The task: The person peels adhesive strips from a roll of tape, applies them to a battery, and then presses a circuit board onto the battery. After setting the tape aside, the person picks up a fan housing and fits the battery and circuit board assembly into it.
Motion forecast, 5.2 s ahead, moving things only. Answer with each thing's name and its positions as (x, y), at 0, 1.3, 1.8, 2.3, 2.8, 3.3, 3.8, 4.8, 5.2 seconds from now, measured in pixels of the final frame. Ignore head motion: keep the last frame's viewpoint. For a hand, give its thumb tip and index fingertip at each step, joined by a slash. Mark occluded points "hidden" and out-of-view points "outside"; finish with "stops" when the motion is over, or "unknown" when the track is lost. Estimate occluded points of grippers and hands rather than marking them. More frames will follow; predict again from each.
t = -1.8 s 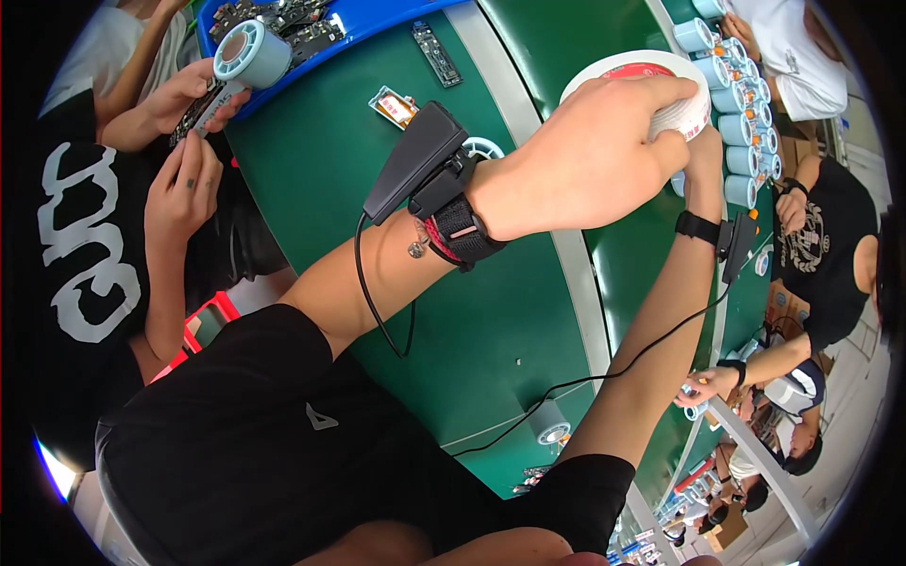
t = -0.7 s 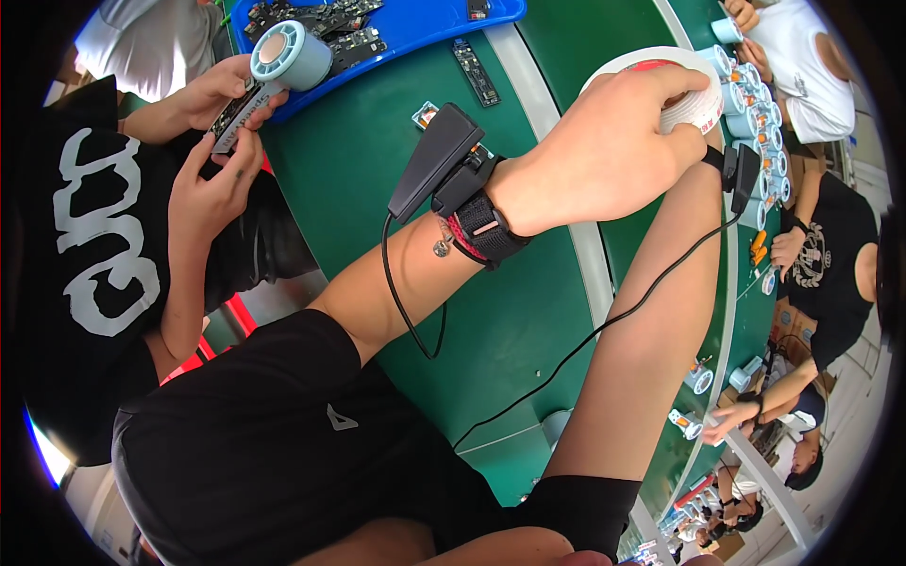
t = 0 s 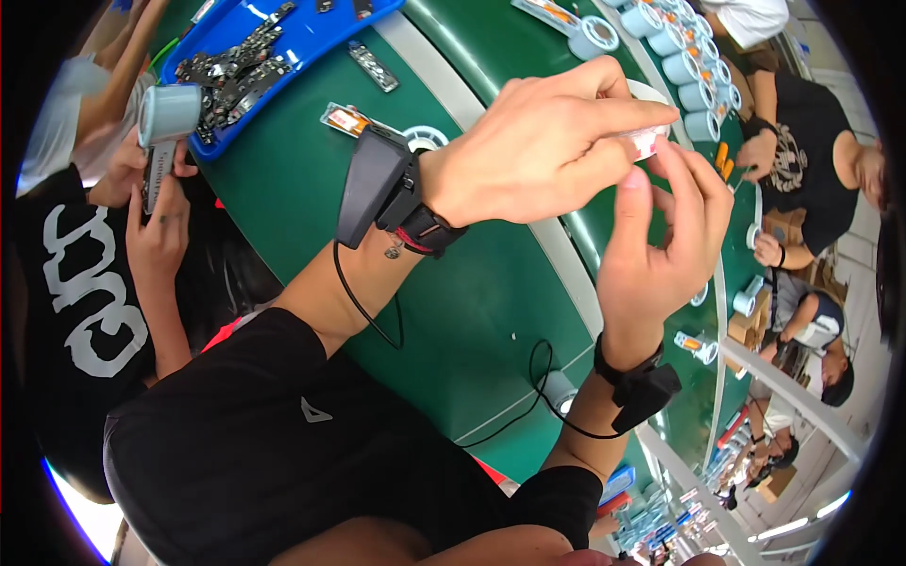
white tape roll with red core: (637, 120) (643, 159) (646, 140) (640, 129) (605, 131) (622, 156) (610, 169) (585, 132) (585, 125)
left hand: (627, 143)/(660, 115) (656, 169)/(643, 149) (660, 149)/(649, 128) (654, 141)/(644, 118) (649, 168)/(660, 128) (635, 207)/(672, 172) (618, 222)/(648, 197) (619, 178)/(636, 152) (618, 176)/(637, 150)
right hand: (631, 169)/(658, 140) (651, 193)/(675, 196) (655, 182)/(685, 185) (639, 164)/(653, 156) (667, 179)/(684, 168) (639, 222)/(663, 215) (632, 230)/(650, 215) (647, 159)/(647, 156) (639, 142)/(636, 141)

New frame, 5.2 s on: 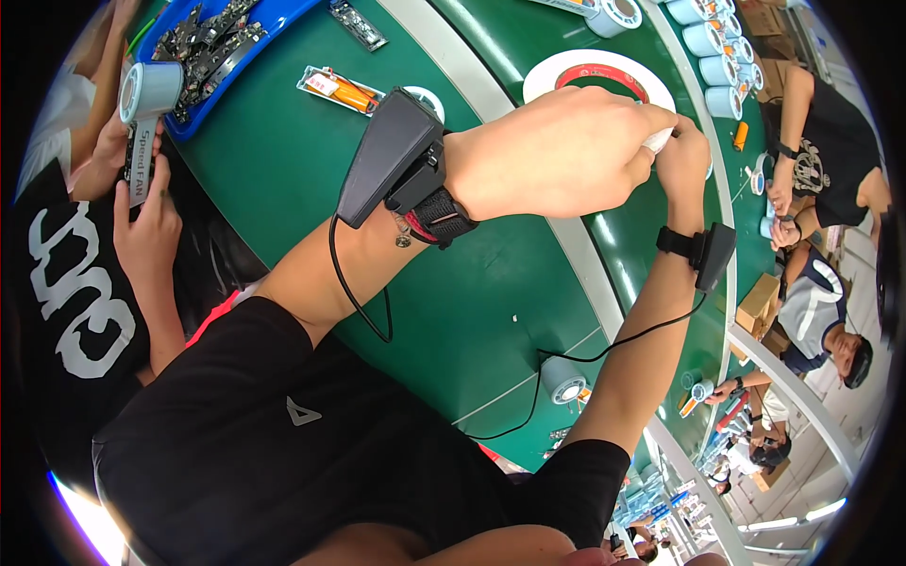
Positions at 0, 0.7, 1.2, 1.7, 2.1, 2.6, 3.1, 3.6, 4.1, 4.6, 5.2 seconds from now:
white tape roll with red core: (600, 95) (582, 42) (568, 25) (638, 70) (721, 279) (752, 286) stops
light blue fan housing with orange battery: (566, 382) (566, 382) (566, 382) (566, 382) (566, 382) (566, 382) (566, 382) (561, 369) (566, 371) (592, 379) (598, 373)
narrow black circuit board: hidden hidden hidden hidden hidden hidden hidden hidden hidden (605, 425) (571, 350)
left hand: (636, 157)/(659, 128) (630, 98)/(644, 59) (628, 71)/(637, 37) (650, 89)/(662, 66) (624, 347)/(654, 326) (614, 389)/(639, 376) (573, 388)/(585, 380) (493, 356)/(525, 346) (536, 363)/(564, 351) (566, 381)/(596, 376) (566, 369)/(570, 351)
right hand: (657, 118)/(653, 117) (643, 67)/(661, 58) (623, 47)/(623, 36) (625, 93)/(668, 45) (710, 305)/(706, 297) (657, 384)/(667, 373) (602, 427)/(612, 420) (575, 372)/(582, 367) (559, 382)/(569, 369) (611, 425)/(622, 430) (570, 378)/(579, 378)

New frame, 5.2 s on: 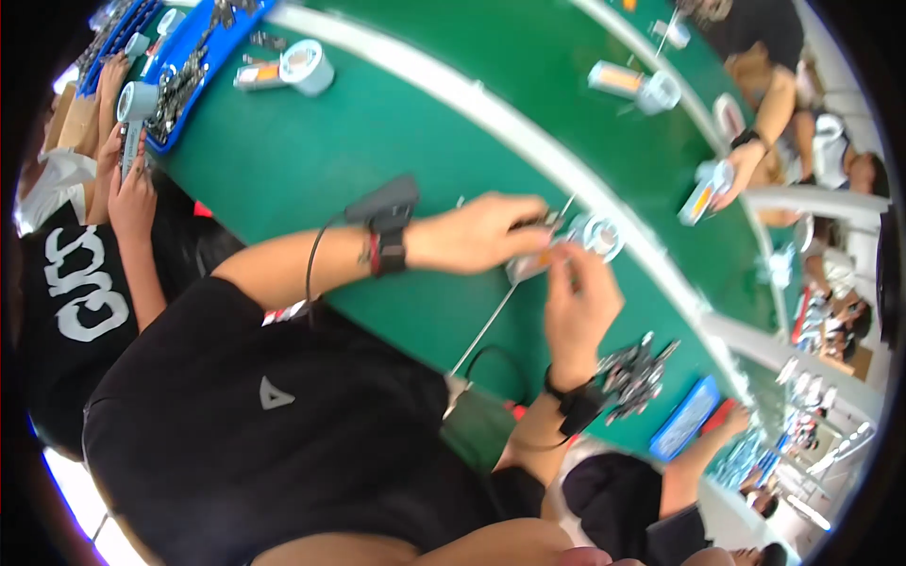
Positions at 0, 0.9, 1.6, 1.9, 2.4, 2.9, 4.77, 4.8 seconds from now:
narrow black circuit board: (535, 222) (548, 231) (543, 229) (534, 236) (545, 235) (544, 232) (545, 238) (545, 239)
left hand: (539, 242)/(540, 229) (546, 247)/(560, 230) (547, 244)/(556, 231) (545, 253)/(551, 242) (548, 249)/(548, 239) (545, 253)/(547, 237) (535, 255)/(567, 240) (535, 256)/(568, 241)
right hand: (556, 258)/(563, 250) (557, 242)/(562, 240) (563, 239)/(569, 234) (559, 247)/(564, 242) (555, 244)/(563, 238) (553, 248)/(561, 235) (566, 251)/(569, 254) (566, 251)/(569, 255)

